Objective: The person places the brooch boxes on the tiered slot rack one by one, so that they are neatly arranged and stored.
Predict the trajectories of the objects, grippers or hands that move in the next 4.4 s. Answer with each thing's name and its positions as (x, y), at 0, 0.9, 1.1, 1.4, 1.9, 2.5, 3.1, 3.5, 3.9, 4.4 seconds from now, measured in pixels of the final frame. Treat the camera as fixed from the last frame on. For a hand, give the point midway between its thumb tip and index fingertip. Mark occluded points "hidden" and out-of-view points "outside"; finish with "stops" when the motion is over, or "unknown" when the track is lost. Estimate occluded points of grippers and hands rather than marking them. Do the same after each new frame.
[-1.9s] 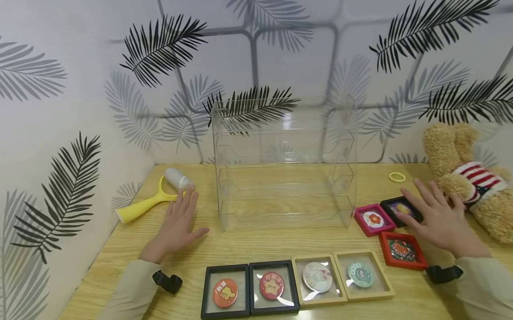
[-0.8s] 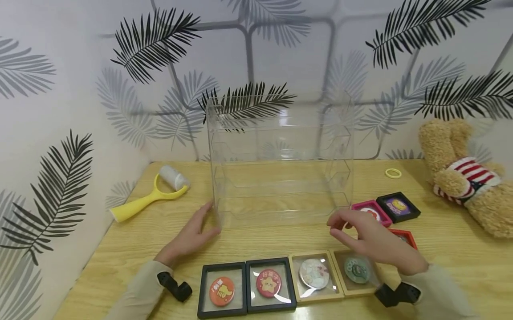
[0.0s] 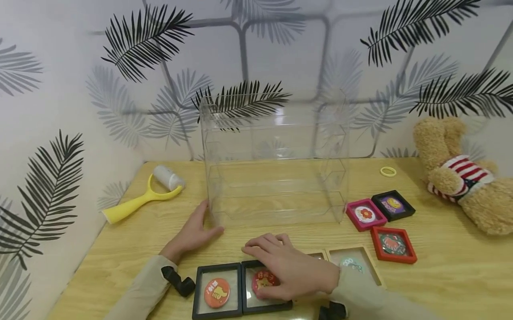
black box with orange thumbs-up brooch: (218, 291) (218, 291) (218, 291) (217, 291) (217, 295) (225, 290) (234, 201) (239, 129) (248, 88) (245, 104)
right hand: (250, 262) (222, 279) (223, 279) (225, 279) (224, 280) (230, 266) (233, 181) (242, 114) (261, 82) (256, 92)

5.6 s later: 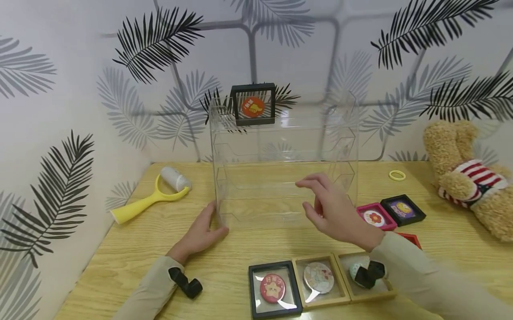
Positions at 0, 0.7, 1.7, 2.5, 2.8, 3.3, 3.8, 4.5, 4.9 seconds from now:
black box with red star brooch: (273, 289) (273, 289) (273, 289) (290, 210) (312, 134) (317, 88) (310, 100) stops
right hand: (298, 192) (286, 265) (283, 272) (304, 188) (328, 130) (328, 84) (318, 90) (334, 127) (330, 186)

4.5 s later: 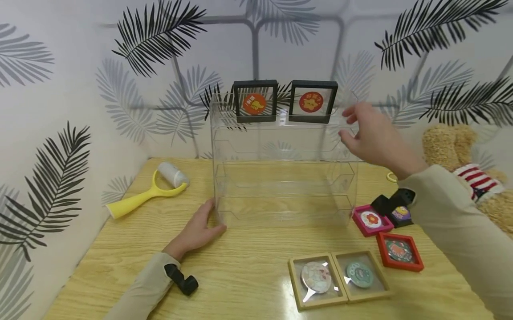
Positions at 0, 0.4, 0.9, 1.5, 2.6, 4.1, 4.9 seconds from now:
beige box with white brooch: (317, 279) (317, 279) (317, 279) (321, 282) (306, 269) (264, 125) (256, 138)
right hand: (336, 127) (329, 186) (320, 237) (323, 266) (310, 243) (280, 121) (285, 145)

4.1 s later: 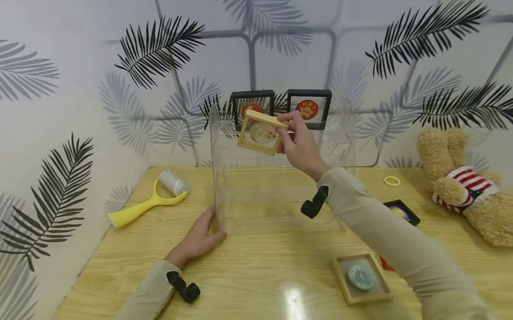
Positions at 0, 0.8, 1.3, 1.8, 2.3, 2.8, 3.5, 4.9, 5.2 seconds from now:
beige box with white brooch: (262, 132) (255, 144) stops
beige box with teal brooch: (361, 277) (361, 277) (361, 277) (361, 277) (361, 277) (361, 274) (347, 279) (301, 144) (301, 145)
right hand: (277, 128) (282, 151) (319, 194) (345, 223) (355, 249) (357, 265) (340, 252) (314, 137) (324, 142)

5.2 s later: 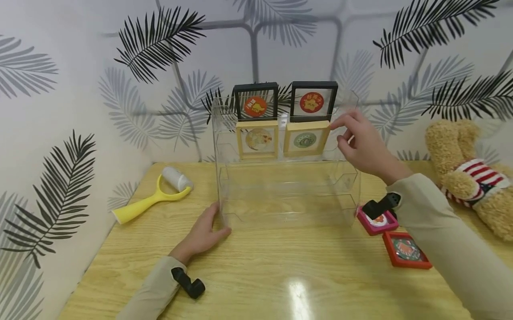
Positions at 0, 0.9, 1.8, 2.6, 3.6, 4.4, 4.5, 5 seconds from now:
pink box with flower brooch: (377, 220) (377, 220) (377, 220) (377, 220) (376, 214) (399, 192) (396, 185) (312, 182)
right hand: (330, 136) (321, 143) (322, 128) (369, 174) (372, 210) (398, 181) (397, 175) (323, 173)

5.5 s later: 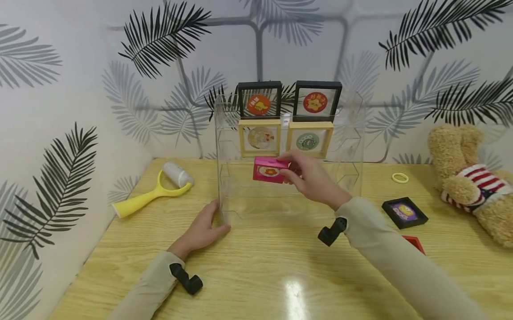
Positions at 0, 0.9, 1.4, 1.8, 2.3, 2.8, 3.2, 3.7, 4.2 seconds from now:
pink box with flower brooch: (272, 170) (263, 178) stops
small black box with purple brooch: (405, 212) (405, 212) (405, 212) (405, 212) (405, 212) (407, 212) (406, 214) (415, 201) (367, 209)
right hand: (278, 168) (293, 177) (341, 198) (381, 195) (398, 209) (397, 208) (396, 210) (403, 196) (364, 191)

